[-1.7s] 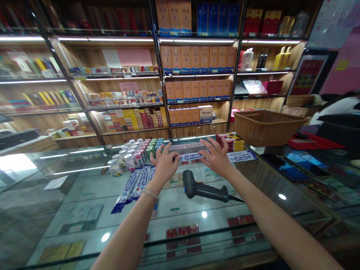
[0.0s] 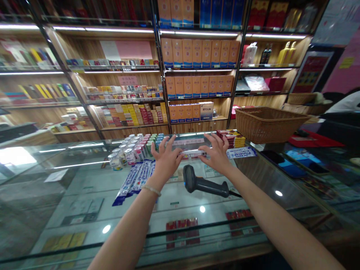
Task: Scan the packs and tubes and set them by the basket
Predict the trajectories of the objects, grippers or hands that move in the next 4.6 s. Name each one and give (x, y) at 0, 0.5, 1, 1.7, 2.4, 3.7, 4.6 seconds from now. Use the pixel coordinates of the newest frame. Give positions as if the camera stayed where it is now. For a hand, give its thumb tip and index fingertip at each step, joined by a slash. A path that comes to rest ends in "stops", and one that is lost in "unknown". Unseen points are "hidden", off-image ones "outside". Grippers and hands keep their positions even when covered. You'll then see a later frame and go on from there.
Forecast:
dark gray handheld barcode scanner: (203, 184) (203, 184) (203, 184) (201, 178) (210, 170) (202, 181) (204, 183)
left hand: (183, 155)/(182, 154) (183, 157)/(184, 153) (176, 155)/(177, 152) stops
right hand: (199, 155)/(200, 151) (198, 154)/(199, 150) (192, 188)/(196, 158) (202, 186)/(200, 176) (211, 180)/(210, 170) (202, 187)/(203, 178) (202, 156)/(199, 140)

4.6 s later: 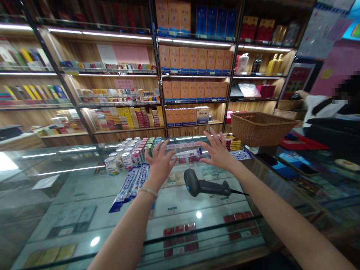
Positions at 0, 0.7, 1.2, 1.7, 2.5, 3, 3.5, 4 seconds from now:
long blue and white candy pack: (187, 153) (192, 155) (193, 156) (193, 158) (194, 153) (193, 152) (216, 140) (239, 146)
left hand: (174, 158)/(175, 155) (180, 159)/(181, 157) (183, 159)/(179, 164) (184, 160)/(183, 162) (182, 158)/(181, 154) (181, 158)/(181, 154) (205, 146)/(205, 143) (230, 150)/(229, 148)
right hand: (201, 159)/(198, 144) (206, 152)/(205, 153) (207, 152)/(205, 152) (197, 157)/(196, 154) (200, 156)/(204, 144) (208, 147)/(210, 148) (234, 135)/(232, 135) (255, 141)/(254, 142)

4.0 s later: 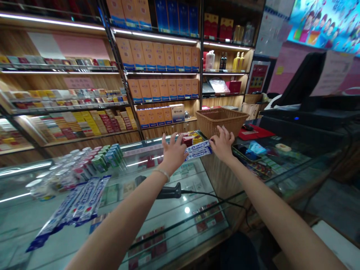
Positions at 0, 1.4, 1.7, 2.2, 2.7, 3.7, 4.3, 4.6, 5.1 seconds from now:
long blue and white candy pack: (197, 147) (199, 151) (198, 152) (198, 151) (199, 152) (198, 156) stops
left hand: (186, 153)/(186, 151) (190, 163)/(189, 158) (191, 163)/(189, 158) (189, 167)/(192, 161) (190, 166)/(191, 162) (190, 166)/(192, 158) (190, 166)/(189, 153) (176, 157)/(176, 145) (138, 165)/(137, 151)
right hand: (211, 141)/(211, 141) (211, 151)/(210, 149) (211, 151)/(211, 150) (208, 156)/(207, 152) (206, 159)/(209, 158) (206, 158)/(208, 155) (206, 160)/(205, 149) (200, 159)/(198, 149) (174, 161)/(173, 150)

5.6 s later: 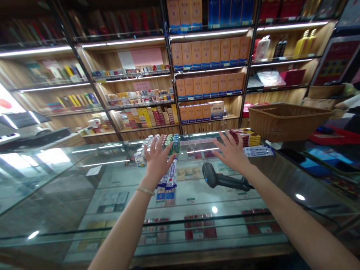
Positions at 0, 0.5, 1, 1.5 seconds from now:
left hand: (175, 154)/(172, 144) (167, 164)/(163, 152) (170, 180)/(167, 163) (173, 186)/(171, 168)
right hand: (214, 150)/(212, 140) (211, 154)/(207, 144) (186, 161)/(181, 150) (180, 164)/(170, 161)

